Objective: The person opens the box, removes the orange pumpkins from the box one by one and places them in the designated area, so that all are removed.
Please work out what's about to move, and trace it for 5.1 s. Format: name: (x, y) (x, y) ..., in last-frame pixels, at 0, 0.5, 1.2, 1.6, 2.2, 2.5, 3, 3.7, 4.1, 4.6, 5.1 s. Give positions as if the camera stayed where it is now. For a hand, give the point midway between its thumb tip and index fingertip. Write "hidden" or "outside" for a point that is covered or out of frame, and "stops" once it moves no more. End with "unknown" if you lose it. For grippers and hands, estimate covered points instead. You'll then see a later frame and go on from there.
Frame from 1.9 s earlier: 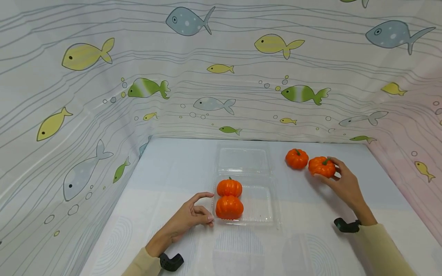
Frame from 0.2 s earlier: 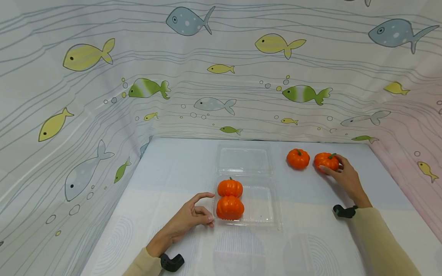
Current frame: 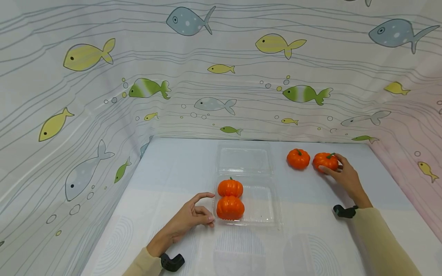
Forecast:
right hand: (327, 160) (326, 156) (300, 161) (281, 168) (255, 184) (243, 193) (233, 202) (227, 203) (228, 204) (230, 203) (235, 199)

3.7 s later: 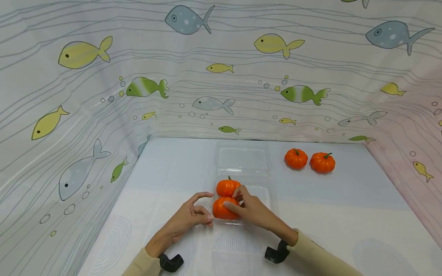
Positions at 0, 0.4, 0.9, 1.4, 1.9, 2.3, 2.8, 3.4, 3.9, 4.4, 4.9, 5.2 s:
small orange pumpkin: (227, 209) (227, 209) (231, 208) (237, 204) (243, 197) (254, 189) (270, 181) (286, 176) (299, 176) (311, 175) (310, 178) (308, 179)
right hand: (226, 203) (227, 203) (229, 203) (234, 199) (241, 196) (253, 190) (269, 182) (285, 179) (299, 177) (310, 176) (309, 179) (306, 180)

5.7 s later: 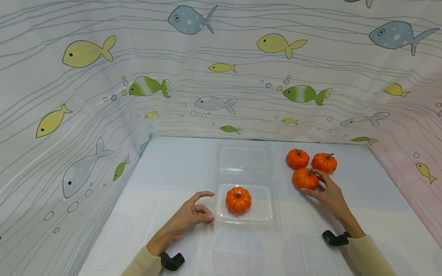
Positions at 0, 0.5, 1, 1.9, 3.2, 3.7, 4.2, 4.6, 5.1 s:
small orange pumpkin: (238, 200) (238, 200) (238, 200) (238, 200) (240, 200) (239, 199) (242, 195) (247, 191) (258, 185)
right hand: (305, 180) (309, 175) (307, 168) (258, 183) (232, 203) (230, 202) (235, 197) (240, 192) (249, 188)

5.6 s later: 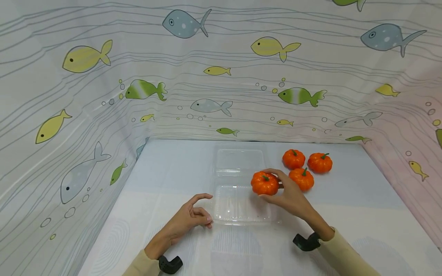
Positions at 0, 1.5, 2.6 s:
small orange pumpkin: (264, 184) (313, 183) hidden
right hand: (259, 185) (309, 181) unknown

